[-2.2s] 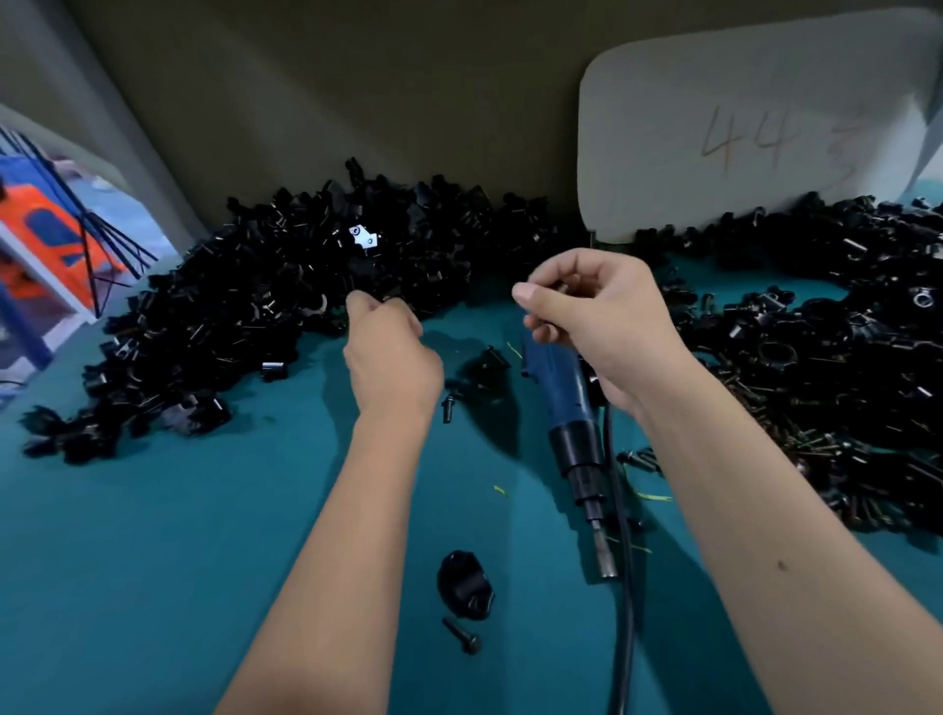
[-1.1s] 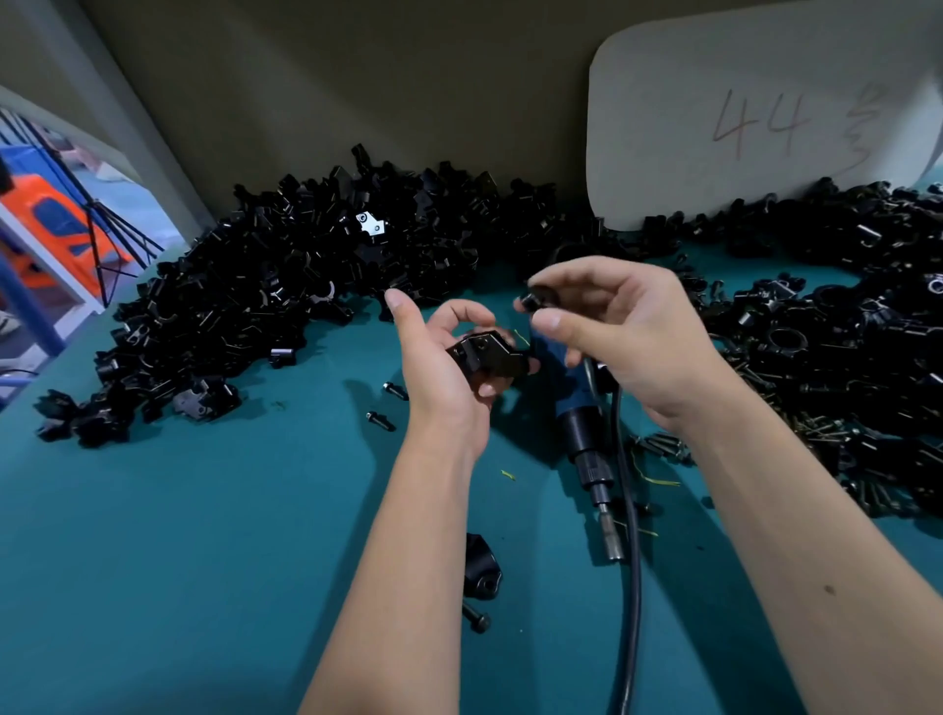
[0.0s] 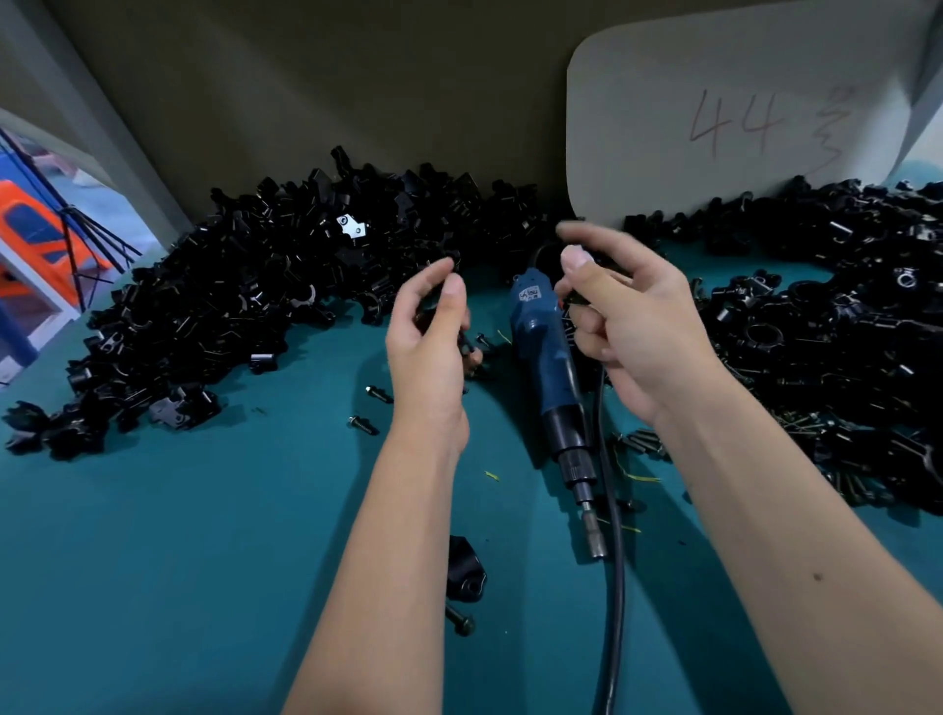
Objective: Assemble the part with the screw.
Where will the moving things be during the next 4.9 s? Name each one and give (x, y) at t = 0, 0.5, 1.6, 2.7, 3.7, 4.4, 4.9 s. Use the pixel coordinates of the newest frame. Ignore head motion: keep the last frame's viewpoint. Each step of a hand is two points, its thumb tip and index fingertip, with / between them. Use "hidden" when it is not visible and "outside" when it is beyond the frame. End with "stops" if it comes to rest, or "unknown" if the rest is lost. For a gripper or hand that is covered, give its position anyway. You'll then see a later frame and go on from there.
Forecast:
black clamp body: (446, 313) (494, 302) (512, 310) (395, 323) (375, 327) (379, 325) (354, 322)
black curved clamp cap: (555, 289) (567, 285) (527, 290) (399, 286) (378, 289) (385, 289) (353, 286)
left hand: (456, 284)/(459, 274) (531, 318)/(500, 283) (522, 307)/(519, 287) (396, 287)/(388, 291) (378, 290)/(372, 298) (380, 289)/(377, 296) (351, 286)/(346, 299)
right hand: (568, 261)/(565, 236) (570, 249)/(554, 275) (533, 312)/(510, 272) (477, 349)/(473, 345) (439, 369)/(421, 366) (454, 343)/(451, 349) (413, 371)/(418, 361)

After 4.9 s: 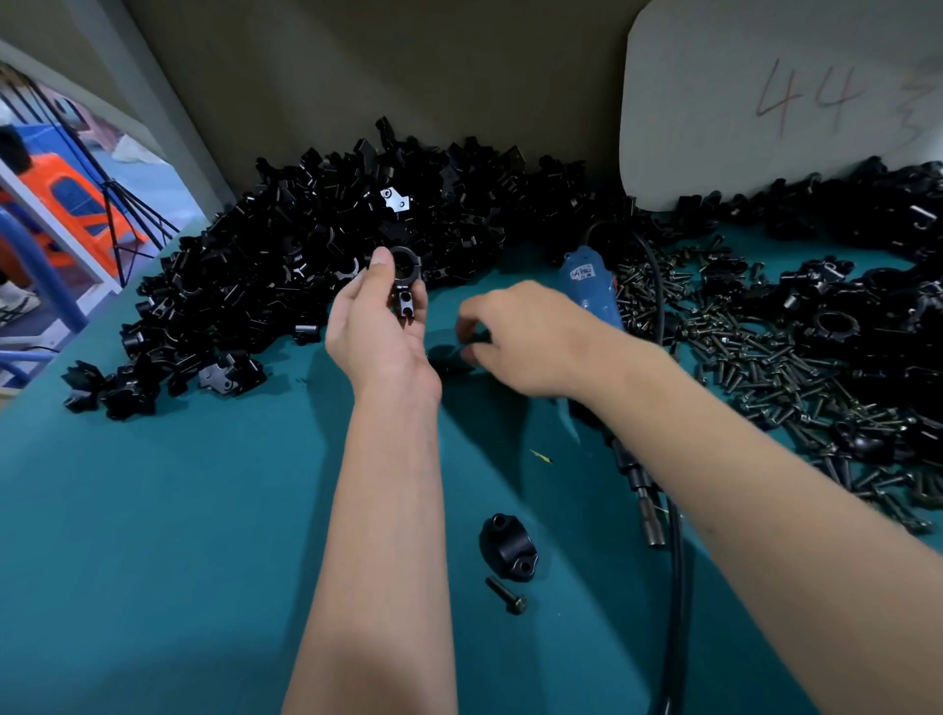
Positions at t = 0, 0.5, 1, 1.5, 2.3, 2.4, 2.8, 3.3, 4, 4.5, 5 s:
black clamp body: (404, 295) (404, 291) (544, 294) (556, 307) (560, 301) (563, 301) (557, 306) (562, 308) (559, 304) (558, 304) (554, 294)
black curved clamp cap: (404, 258) (399, 250) (554, 270) (565, 286) (576, 276) (579, 274) (573, 265) (583, 264) (576, 261) (574, 260) (567, 255)
dark metal screw: hidden (504, 292) (568, 267) (567, 285) (557, 264) (561, 262) (556, 253) (567, 252) (562, 247) (560, 247) (550, 240)
dark metal screw: hidden hidden hidden hidden (633, 254) (627, 245) (613, 255) (607, 259) hidden hidden hidden
left hand: (402, 258)/(396, 271) (399, 252)/(396, 258) (561, 290)/(560, 277) (568, 312)/(568, 296) (591, 302)/(571, 283) (593, 301)/(578, 284) (584, 289)/(577, 278) (593, 293)/(591, 281) (587, 291)/(584, 270) (589, 290)/(580, 269) (584, 283)/(570, 259)
right hand: (459, 348)/(464, 338) (513, 268)/(504, 291) (591, 259)/(573, 265) (576, 272)/(603, 309) (639, 223)/(626, 231) (643, 218)/(624, 218) (631, 227)/(615, 232) (603, 233)/(632, 276) (591, 246)/(611, 270) (597, 247)/(599, 255) (596, 242)/(577, 240)

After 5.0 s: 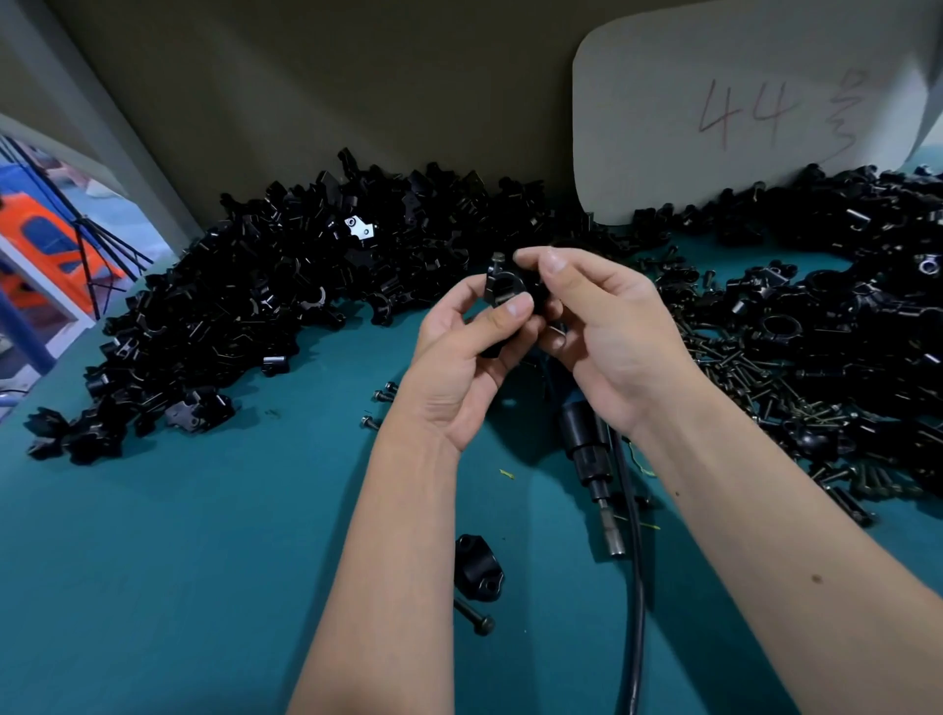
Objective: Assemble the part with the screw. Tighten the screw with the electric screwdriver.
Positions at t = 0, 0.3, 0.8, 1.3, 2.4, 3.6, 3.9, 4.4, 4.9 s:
black clamp body: (507, 315) (515, 302) (506, 304) (525, 310) (534, 312) (508, 302) (506, 308) (506, 318) (509, 323)
left hand: (532, 304)/(520, 280) (541, 309)/(527, 282) (528, 302)/(521, 276) (521, 280)/(522, 273) (545, 301)/(535, 285) (500, 276)/(513, 274) (506, 277)/(526, 286) (516, 287)/(536, 298) (501, 261)/(517, 291)
right hand: (541, 264)/(523, 263) (544, 255)/(528, 267) (539, 257)/(526, 263) (535, 258)/(525, 254) (532, 260)/(552, 281) (552, 241)/(542, 259) (545, 257)/(545, 265) (544, 258)/(567, 291) (501, 302)/(527, 315)

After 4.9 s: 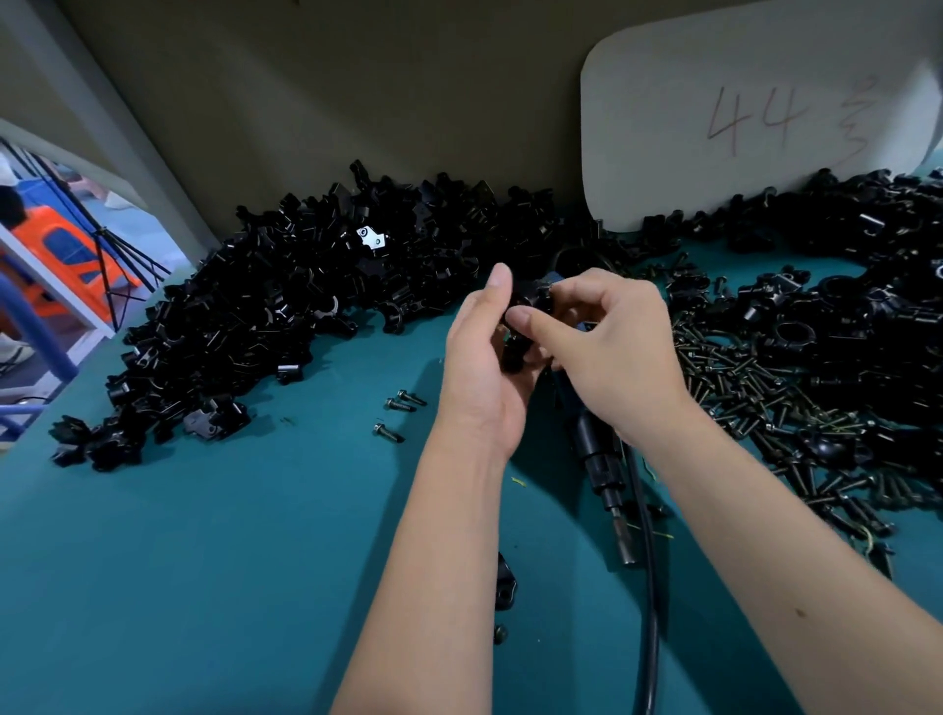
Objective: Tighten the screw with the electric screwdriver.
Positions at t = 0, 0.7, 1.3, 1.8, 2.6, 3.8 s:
blue electric screwdriver: (586, 422) (585, 416) (681, 264) (777, 277) (770, 271) (765, 283)
black clamp body: (520, 332) (480, 338) (492, 340) (526, 371) (529, 375) (529, 367)
black curved clamp cap: (532, 298) (480, 316) (494, 327) (528, 357) stops
dark metal screw: (504, 289) (481, 303) (484, 320) hidden hidden hidden
dark metal screw: hidden (496, 322) (519, 345) (553, 381) (552, 386) hidden
left hand: (512, 271)/(527, 300) (476, 302)/(478, 334) (501, 325)/(484, 347) (539, 360)/(519, 376) stops
right hand: (512, 311)/(538, 324) (529, 374)/(597, 334) (692, 177)/(669, 212) (776, 194)/(773, 225) (750, 216)/(769, 234) (748, 228)/(768, 246)

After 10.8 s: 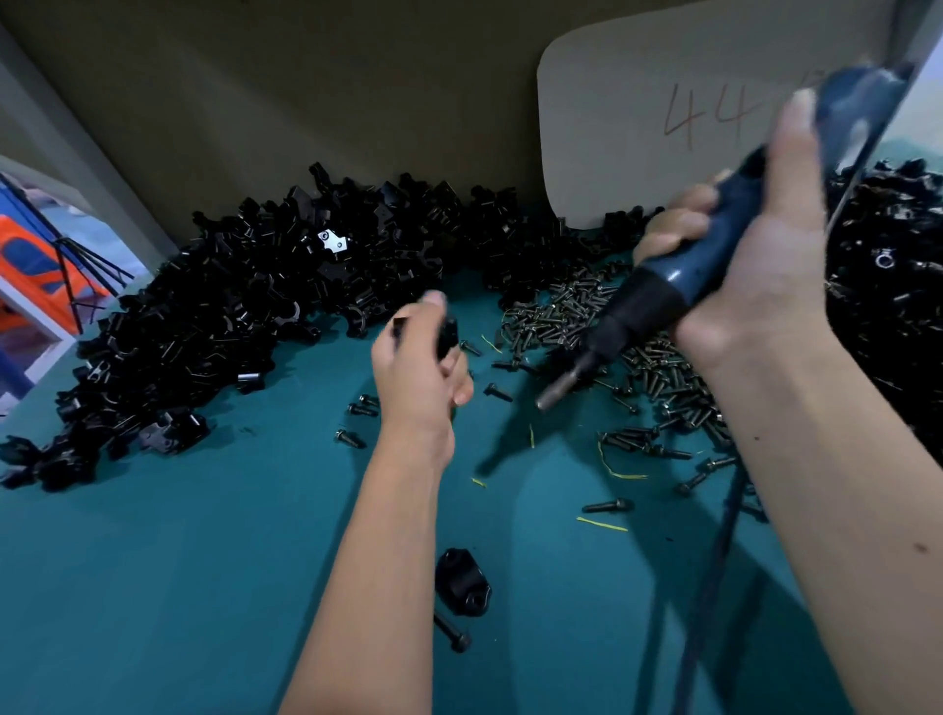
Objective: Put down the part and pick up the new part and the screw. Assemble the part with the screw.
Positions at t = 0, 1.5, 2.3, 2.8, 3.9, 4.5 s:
black clamp body: hidden hidden hidden hidden (443, 321) (489, 329)
black curved clamp cap: hidden hidden hidden hidden (553, 289) (603, 270)

